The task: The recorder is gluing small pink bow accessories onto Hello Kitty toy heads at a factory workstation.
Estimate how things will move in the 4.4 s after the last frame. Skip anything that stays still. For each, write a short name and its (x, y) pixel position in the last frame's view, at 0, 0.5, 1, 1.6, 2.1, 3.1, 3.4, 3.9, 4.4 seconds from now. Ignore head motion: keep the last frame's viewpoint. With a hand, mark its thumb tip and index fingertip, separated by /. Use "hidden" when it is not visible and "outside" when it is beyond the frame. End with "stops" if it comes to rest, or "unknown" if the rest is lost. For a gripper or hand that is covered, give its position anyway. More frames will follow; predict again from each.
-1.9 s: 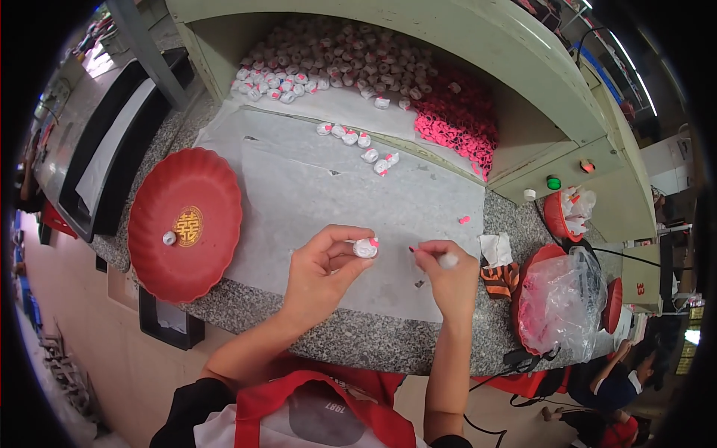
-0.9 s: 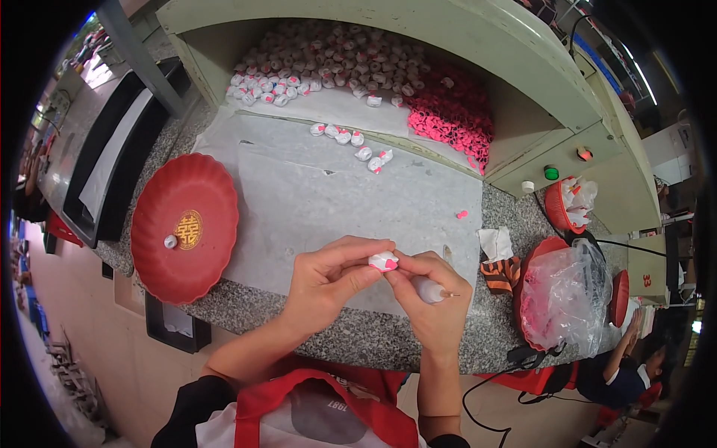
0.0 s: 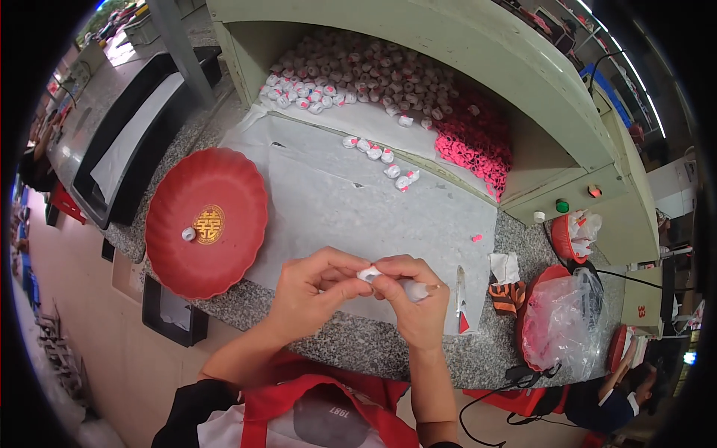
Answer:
translucent glue bottle with blue label: (416, 291) (412, 280) (465, 316) (458, 332) (451, 334) (460, 336) (461, 318) (494, 251) (456, 292)
white Hello Kitty toy head: (370, 274) (189, 201) stops
white Hello Kitty toy head: (350, 141) (370, 188) (400, 263) (415, 263) (412, 263) (411, 263) (409, 261) (420, 260) (425, 265)
tiny pink and black toy accessory: (476, 237) (476, 237) (476, 237) (476, 237) (476, 237) (476, 237) (476, 237) (448, 254) (411, 275)
left hand: (358, 288)/(360, 269) (345, 150)/(349, 136) (389, 245)/(405, 244) (404, 281)/(412, 248) (398, 278)/(409, 249) (396, 283)/(404, 248) (395, 280)/(403, 247) (404, 277)/(410, 250) (404, 282)/(415, 255)
right hand: (374, 279)/(380, 270) (392, 280)/(409, 258) (460, 315)/(477, 290) (440, 327)/(462, 310) (433, 326)/(453, 308) (442, 330)/(463, 313) (453, 308)/(460, 296) (475, 244)/(479, 242) (418, 281)/(431, 275)

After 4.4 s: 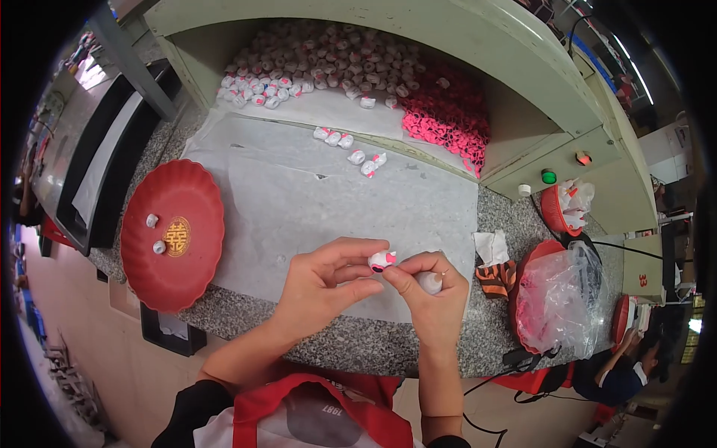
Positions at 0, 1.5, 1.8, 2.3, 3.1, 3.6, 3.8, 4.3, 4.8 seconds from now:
translucent glue bottle with blue label: (430, 282) (408, 281) (390, 264) (455, 273) (527, 208) (524, 218) (512, 247) (481, 257) (441, 252)
red scalloped plate with gold emblem: (173, 235) (173, 235) (173, 235) (173, 235) (173, 235) (173, 235) (173, 235) (173, 235) (157, 243)
white Hello Kitty toy head: (382, 260) (359, 272) (209, 226) (179, 157) stops
handful of white Hello Kitty toy heads: hidden hidden hidden hidden hidden hidden hidden (353, 104) (333, 153)
left hand: (369, 277)/(378, 247) (353, 281)/(357, 256) (212, 243)/(205, 223) (469, 103)/(468, 88) (521, 370)/(527, 362) (307, 416)/(303, 408) (338, 228)/(338, 213) (353, 108)/(351, 88) (216, 268)/(200, 241)
right hand: (386, 274)/(400, 266) (364, 283)/(375, 261) (354, 258)/(363, 243) (432, 255)/(436, 253) (516, 185)/(517, 188) (528, 192)/(522, 195) (521, 221)/(518, 219) (465, 239)/(465, 235) (422, 242)/(422, 241)

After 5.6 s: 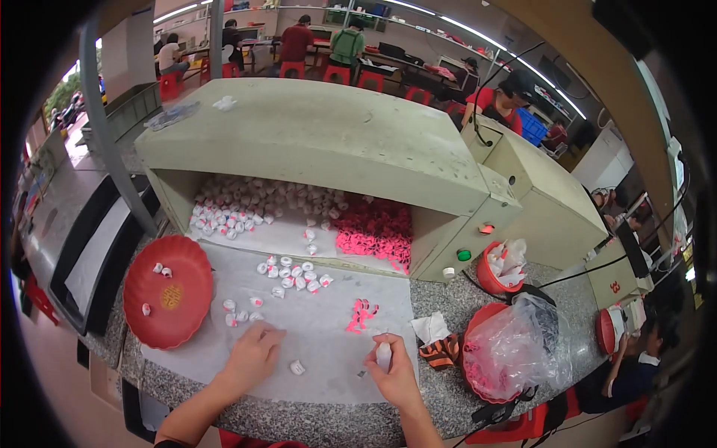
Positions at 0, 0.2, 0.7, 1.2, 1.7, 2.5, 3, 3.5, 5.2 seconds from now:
translucent glue bottle with blue label: (383, 356) (373, 354) (383, 342) (360, 377) (353, 378) (353, 381) (357, 383) (359, 381) (396, 297)
white Hello Kitty toy head: (297, 367) (298, 363) (308, 322) (303, 330) (301, 333) (304, 334) (303, 332) (301, 332) (315, 351)
left hand: (282, 359)/(287, 346) (305, 379)/(313, 369) (300, 324)/(311, 305) (312, 343)/(308, 321) (310, 346)/(306, 323) (309, 349)/(308, 324) (308, 349)/(307, 322) (305, 349)/(304, 321) (317, 364)/(317, 338)
right hand: (369, 364)/(377, 341) (360, 360)/(372, 337) (378, 342)/(384, 324) (346, 376)/(360, 354) (339, 376)/(353, 356) (339, 378)/(351, 361) (343, 381)/(352, 361) (343, 381)/(356, 363) (387, 304)/(389, 293)

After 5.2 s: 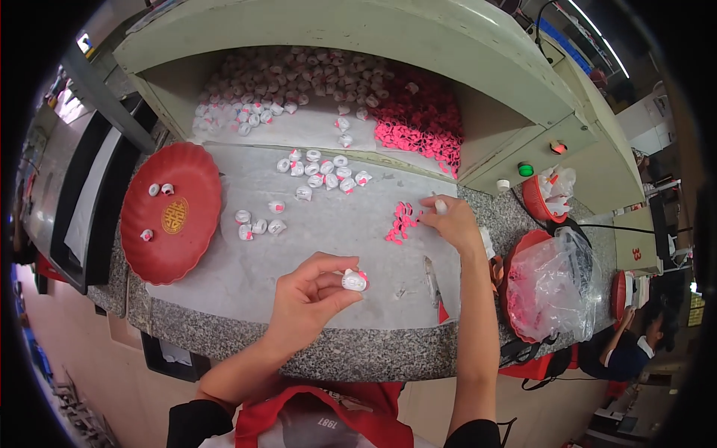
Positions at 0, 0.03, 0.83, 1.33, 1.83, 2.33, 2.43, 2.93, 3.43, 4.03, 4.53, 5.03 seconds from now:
translucent glue bottle with blue label: (440, 207) (438, 207) (418, 280) (417, 287) (409, 280) (423, 289) (424, 290) (368, 269) (384, 281) (424, 340) (417, 333) (409, 336)
white Hello Kitty toy head: (354, 280) (353, 279) (356, 272) (368, 273) (365, 266) (384, 280) (383, 286) (312, 270) (154, 185) stops
white Hello Kitty toy head: (277, 207) (277, 207) (277, 207) (277, 207) (277, 207) (277, 207) (277, 207) (277, 207) (281, 201) (355, 272) (352, 267) (349, 268)
tiny pink and black toy accessory: (421, 212) (419, 213) (364, 277) hidden hidden hidden hidden hidden hidden hidden hidden hidden
left hand: (354, 294)/(355, 261) (352, 293)/(352, 260) (353, 283)/(360, 252) (359, 282)/(368, 259) (357, 273)/(363, 250) (366, 282)/(367, 256) (367, 291)/(367, 261) (313, 277)/(310, 259) (280, 213)/(283, 196) (350, 287)/(349, 246) (352, 281)/(349, 248) (349, 281)/(348, 247)
right hand: (429, 214)/(432, 202) (425, 216)/(428, 204) (374, 281)/(384, 273) (373, 281)/(381, 264) (373, 276)/(377, 261) (379, 287)/(392, 262) (380, 289)/(394, 265) (326, 271)/(338, 259) (361, 283)/(375, 260) (407, 338)/(425, 312) (394, 326)/(414, 304) (389, 327)/(406, 308)

